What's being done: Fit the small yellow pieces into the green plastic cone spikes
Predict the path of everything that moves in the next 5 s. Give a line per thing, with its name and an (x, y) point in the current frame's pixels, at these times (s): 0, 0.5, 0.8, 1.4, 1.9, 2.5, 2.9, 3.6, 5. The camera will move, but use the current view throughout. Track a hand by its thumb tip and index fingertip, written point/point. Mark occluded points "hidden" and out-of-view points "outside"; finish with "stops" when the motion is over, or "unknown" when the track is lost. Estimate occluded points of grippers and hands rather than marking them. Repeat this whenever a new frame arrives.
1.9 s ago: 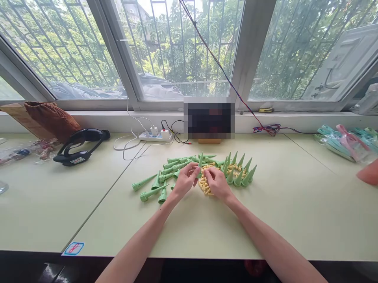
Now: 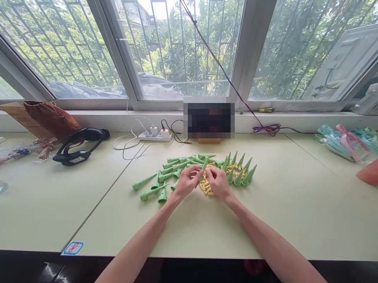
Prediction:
green plastic cone spike: (204, 167) (196, 167) (197, 167) (199, 166) (202, 166) (196, 166) (198, 166) (203, 166) (198, 167)
left hand: (205, 173)/(205, 171) (198, 165)/(198, 170) (198, 166)/(197, 171) (200, 167)/(200, 169) (202, 168)/(204, 167) (198, 165)/(198, 170) (199, 165)/(197, 172) (204, 170)/(205, 169) (199, 165)/(197, 173)
right hand: (206, 169)/(211, 180) (203, 171)/(201, 169) (203, 171)/(199, 172) (204, 172)/(202, 177) (205, 170)/(209, 180) (200, 173)/(200, 172) (201, 173)/(201, 177) (207, 168)/(210, 180) (203, 172)/(201, 175)

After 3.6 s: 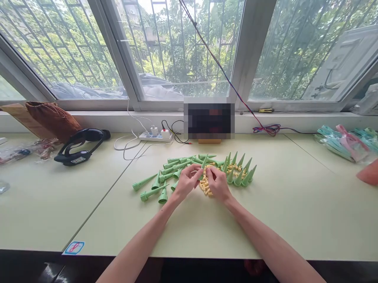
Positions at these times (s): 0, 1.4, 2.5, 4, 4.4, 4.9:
left hand: (205, 170)/(205, 169) (199, 165)/(197, 174) (201, 166)/(201, 170) (204, 171)/(205, 169) (201, 167)/(200, 170) (200, 165)/(198, 172)
right hand: (207, 169)/(210, 180) (203, 172)/(201, 175) (203, 170)/(203, 176) (206, 168)/(211, 180) (204, 170)/(204, 174) (204, 172)/(201, 174)

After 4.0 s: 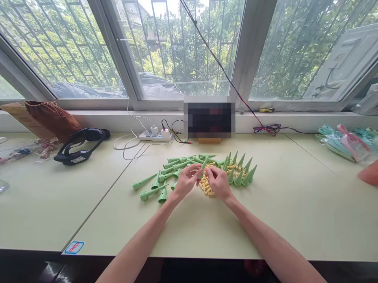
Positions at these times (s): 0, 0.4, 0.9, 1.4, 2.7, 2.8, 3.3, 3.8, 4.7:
left hand: (204, 171)/(205, 168) (202, 167)/(200, 170) (200, 165)/(198, 172) (202, 167)/(203, 168) (199, 165)/(198, 171) (199, 165)/(198, 171) (202, 167)/(201, 171) (205, 171)/(205, 169) (197, 164)/(196, 170)
right hand: (206, 168)/(211, 179) (204, 170)/(204, 173) (204, 172)/(201, 174) (205, 171)/(205, 178) (201, 173)/(200, 172) (202, 173)/(200, 173) (205, 171)/(205, 179) (207, 168)/(211, 180) (203, 172)/(199, 171)

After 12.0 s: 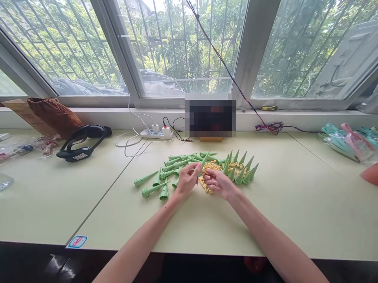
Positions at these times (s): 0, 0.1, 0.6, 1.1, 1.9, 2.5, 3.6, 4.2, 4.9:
green plastic cone spike: (203, 164) (203, 164) (202, 165) (202, 166) (203, 166) (205, 166) (196, 165) (193, 177) (193, 187)
left hand: (202, 165)/(204, 169) (201, 165)/(204, 170) (202, 166)/(202, 173) (203, 166)/(200, 173) (203, 166)/(203, 172) (205, 166)/(203, 177) (200, 168)/(198, 166) (195, 177)/(197, 172) (198, 171)/(197, 175)
right hand: (204, 169)/(206, 174) (204, 169)/(206, 174) (202, 169)/(206, 178) (204, 171)/(208, 182) (203, 170)/(207, 180) (202, 172)/(209, 180) (209, 164)/(213, 176) stops

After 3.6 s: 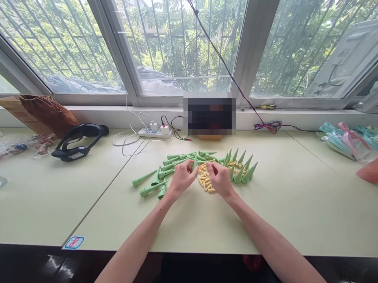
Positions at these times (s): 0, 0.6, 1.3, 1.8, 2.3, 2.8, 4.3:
green plastic cone spike: (195, 164) (192, 176) (191, 186) stops
left hand: (199, 167)/(197, 165) (194, 176)/(196, 171) (196, 170)/(195, 174) (197, 172)/(196, 175) (196, 173)/(195, 176) (197, 166)/(197, 170) (201, 164)/(200, 170)
right hand: (208, 163)/(212, 175) (207, 165)/(212, 176) (206, 166)/(210, 176) (205, 166)/(208, 177) (205, 166)/(211, 177) (205, 167)/(210, 177) (205, 166)/(204, 169)

